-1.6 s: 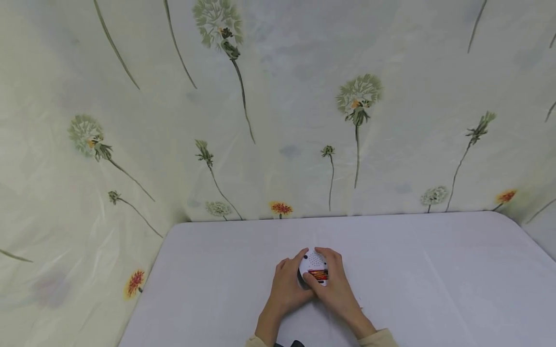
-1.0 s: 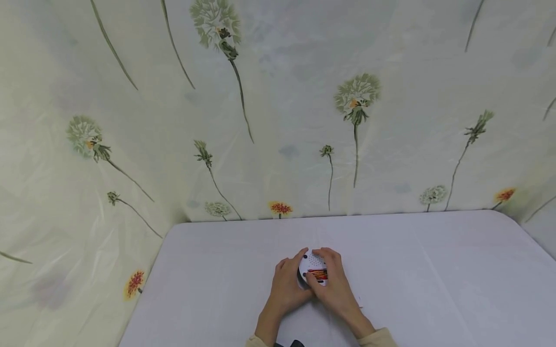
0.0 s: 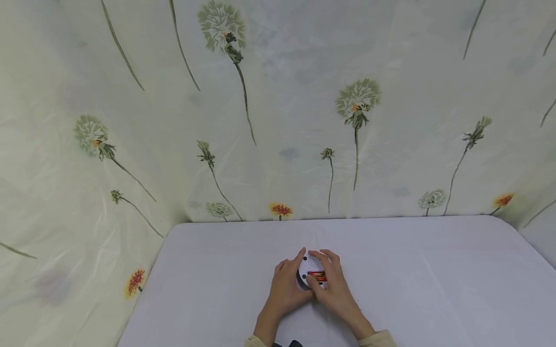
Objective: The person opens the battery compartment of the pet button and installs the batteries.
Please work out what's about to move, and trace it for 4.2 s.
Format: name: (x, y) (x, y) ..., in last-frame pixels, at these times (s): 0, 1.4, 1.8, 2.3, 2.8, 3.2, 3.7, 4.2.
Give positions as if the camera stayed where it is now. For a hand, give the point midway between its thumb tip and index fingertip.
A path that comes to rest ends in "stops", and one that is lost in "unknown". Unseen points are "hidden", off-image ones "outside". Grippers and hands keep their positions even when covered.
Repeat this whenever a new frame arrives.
white battery cover: hidden hidden (349, 303) (349, 302) (348, 302) (349, 294) (348, 279) (344, 275)
right hand: (317, 262) (325, 260) (347, 260) (357, 297) (354, 299) (356, 291) (354, 277) (349, 273)

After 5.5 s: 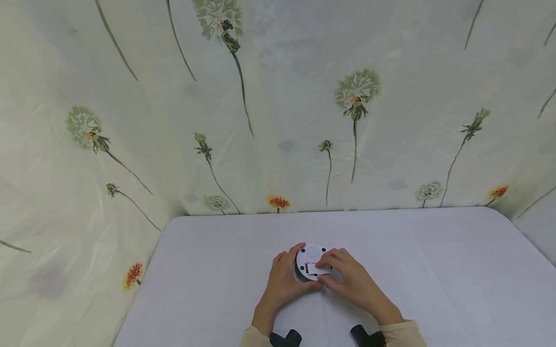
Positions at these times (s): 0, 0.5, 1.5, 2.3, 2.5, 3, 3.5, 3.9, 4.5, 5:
right hand: (327, 270) (326, 272) (324, 270) (324, 268) (324, 268) (321, 265) (321, 263) (329, 253) stops

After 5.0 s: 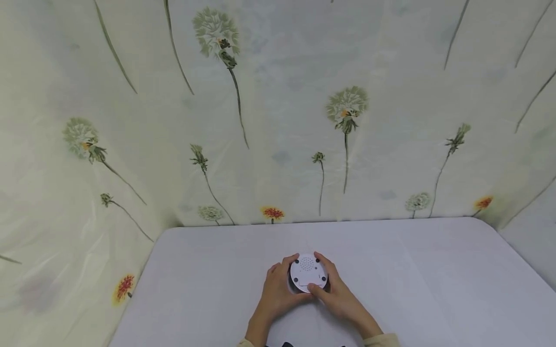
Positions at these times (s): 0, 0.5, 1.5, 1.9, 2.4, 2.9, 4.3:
white battery cover: (308, 280) (309, 280) (309, 278) (314, 269) hidden hidden hidden
right hand: (321, 265) (322, 264) (327, 270) (330, 264) stops

